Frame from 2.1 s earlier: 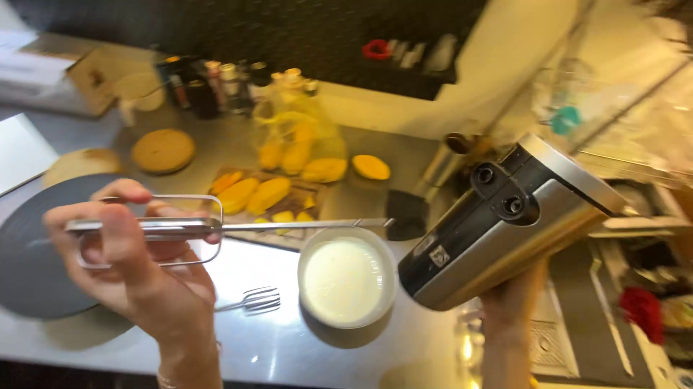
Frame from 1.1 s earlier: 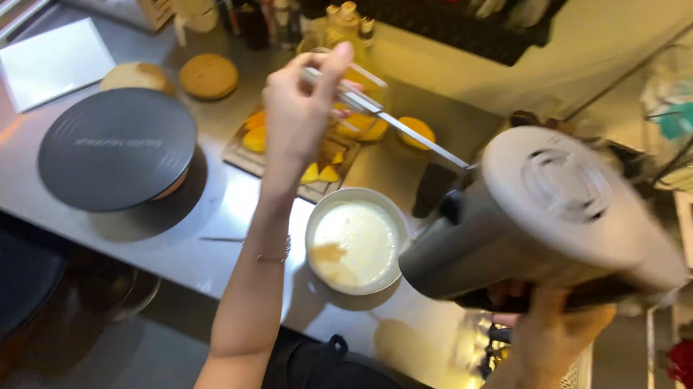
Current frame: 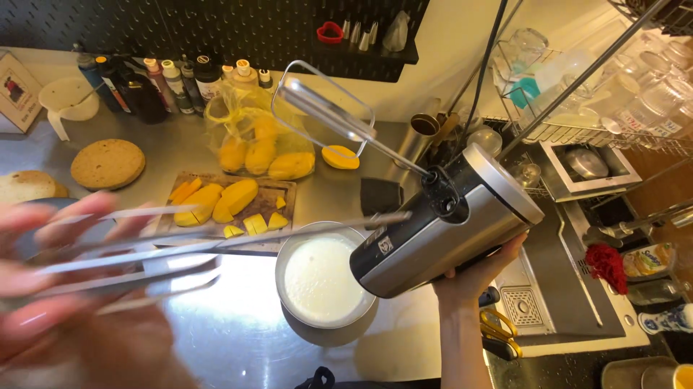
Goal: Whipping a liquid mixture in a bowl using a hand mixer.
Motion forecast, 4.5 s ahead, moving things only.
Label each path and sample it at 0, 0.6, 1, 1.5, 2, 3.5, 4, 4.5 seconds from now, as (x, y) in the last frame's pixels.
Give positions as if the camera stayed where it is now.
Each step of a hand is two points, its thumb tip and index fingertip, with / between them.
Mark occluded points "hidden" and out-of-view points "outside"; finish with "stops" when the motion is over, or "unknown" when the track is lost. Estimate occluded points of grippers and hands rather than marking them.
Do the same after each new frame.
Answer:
silver and black hand mixer: (446, 225) (447, 232) (447, 230) (441, 231) (448, 250) (512, 201) (500, 211) (499, 211)
metal wire beater: (346, 124) (337, 140) (342, 136) (330, 135) (318, 151) (403, 145) (386, 168) (387, 171)
metal wire beater: (206, 251) (270, 209) (287, 200) (272, 216) (260, 237) (388, 161) (370, 182) (369, 178)
round mixing bowl: (325, 276) (325, 276) (325, 276) (325, 276) (325, 276) (325, 276) (325, 276) (347, 308)
dark folded cloth: (380, 198) (380, 198) (380, 198) (380, 198) (380, 198) (383, 264) (403, 317) (403, 317)
left hand: (24, 300)/(31, 276) (167, 228)/(167, 202) (190, 209)/(188, 190) (143, 244)/(148, 219) (100, 251)/(124, 225) (407, 325)/(384, 301) (318, 364)/(308, 352) (324, 366)/(299, 344)
right hand: (533, 233)/(482, 206) (529, 241)/(490, 204) (528, 243)/(495, 204) (523, 248)/(493, 205) (539, 285)/(518, 225) (553, 242)/(560, 228) (535, 246)/(551, 230) (538, 242)/(539, 230)

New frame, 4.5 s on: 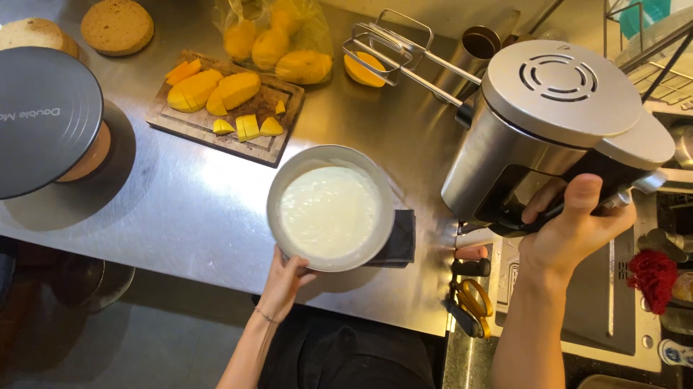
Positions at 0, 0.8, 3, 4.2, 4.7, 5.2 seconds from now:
silver and black hand mixer: (552, 140) (570, 149) (349, 175) (355, 177) (355, 160) (354, 159)
metal wire beater: (420, 53) (438, 68) (306, 176) (329, 188) (324, 172) (317, 167)
metal wire beater: (403, 71) (423, 88) (298, 181) (318, 191) (314, 176) (307, 171)
round mixing bowl: (330, 207) (341, 187) stops
left hand: (301, 258)/(285, 233) (328, 224)/(326, 226) (241, 362)/(269, 364) (352, 124)/(357, 112) unknown
right hand: (587, 188)/(598, 181) (611, 199)/(624, 185) (358, 127)/(371, 134) (337, 143)/(365, 123) (331, 130)/(374, 118) (332, 128)/(379, 118)

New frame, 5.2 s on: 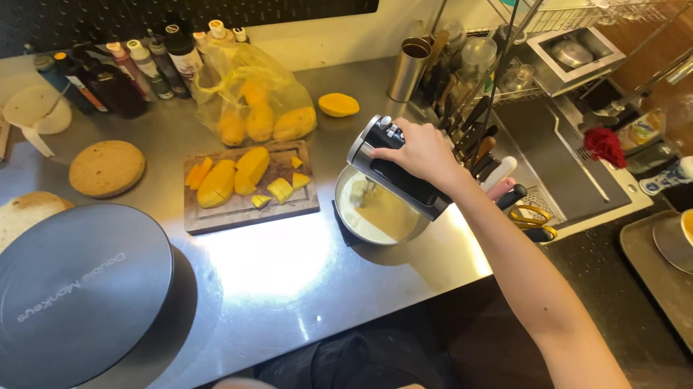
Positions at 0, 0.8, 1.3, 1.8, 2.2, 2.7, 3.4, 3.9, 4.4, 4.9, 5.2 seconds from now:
silver and black hand mixer: (396, 169) (419, 176) (397, 174) (412, 165) (387, 138) (403, 146) (399, 147) (381, 136) stops
metal wire beater: (369, 190) (385, 195) (360, 192) (380, 181) (356, 155) (373, 166) (371, 168) (358, 157) (353, 159) stops
metal wire beater: (363, 198) (381, 203) (358, 200) (378, 188) (359, 161) (376, 172) (373, 174) (363, 162) stops
round mixing bowl: (380, 201) (380, 201) (370, 203) (358, 180) (361, 171) stops
left hand: outside/(506, 380) (345, 275)/(344, 274) (368, 238)/(357, 228) (360, 217)/(347, 212) (354, 217)/(346, 215) (302, 285)/(319, 300) (329, 253)/(320, 241) (326, 256)/(318, 246) (315, 264)/(310, 255) (320, 261)/(315, 251) (330, 263)/(324, 248)
right hand: (372, 154)/(395, 131) (394, 170)/(407, 145) (372, 162)/(387, 140) (387, 153)/(403, 133) (369, 118)/(392, 106) (376, 135)/(398, 119) (372, 132)/(395, 112) (358, 120)/(382, 103) (353, 117)/(382, 99) stops

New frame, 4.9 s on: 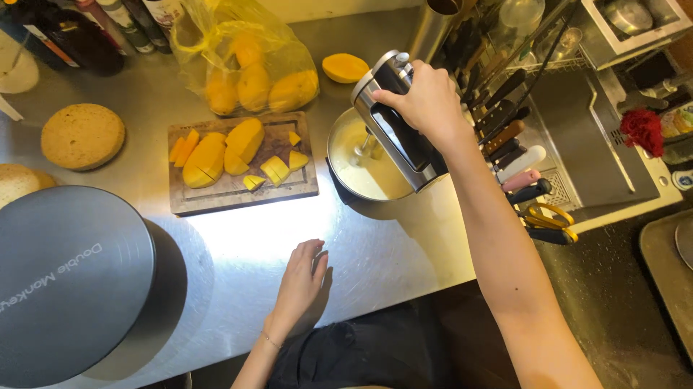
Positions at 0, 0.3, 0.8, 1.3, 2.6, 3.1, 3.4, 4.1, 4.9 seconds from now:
left hand: (324, 256)/(320, 243) (335, 256)/(329, 238) (336, 248)/(328, 237) (337, 201)/(339, 194) (341, 213)/(341, 206) unknown
right hand: (375, 97)/(413, 76) (376, 97)/(413, 75) (377, 98)/(413, 74) (378, 103)/(413, 82) (365, 97)/(401, 71) (367, 96)/(403, 72) (366, 96)/(403, 70) (366, 100)/(405, 72) (362, 92)/(398, 69)

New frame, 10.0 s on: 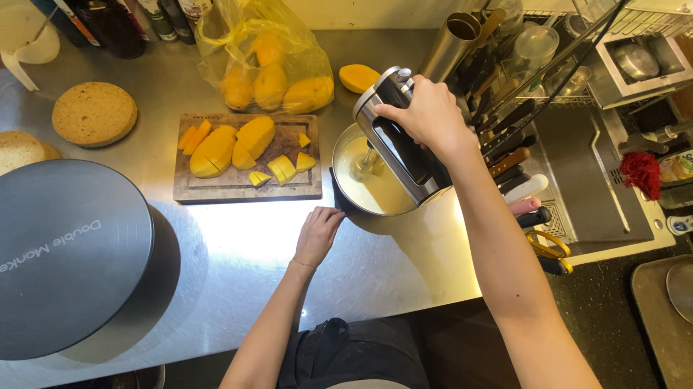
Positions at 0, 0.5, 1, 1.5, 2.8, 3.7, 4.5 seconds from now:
silver and black hand mixer: (401, 135) (399, 135) (398, 136) (398, 138) (412, 148) (419, 130) (403, 134)
left hand: (341, 223)/(342, 214) (340, 223)/(342, 214) (341, 223)/(342, 215) (340, 224)/(342, 215) (339, 223)/(342, 214) (338, 223)/(341, 214) (354, 198)/(338, 187)
right hand: (375, 110)/(412, 90) (375, 109)/(410, 97) (376, 112)/(408, 97) (375, 114)/(410, 102) (383, 125)/(414, 117) (398, 100)/(434, 94) (379, 108)/(413, 100)

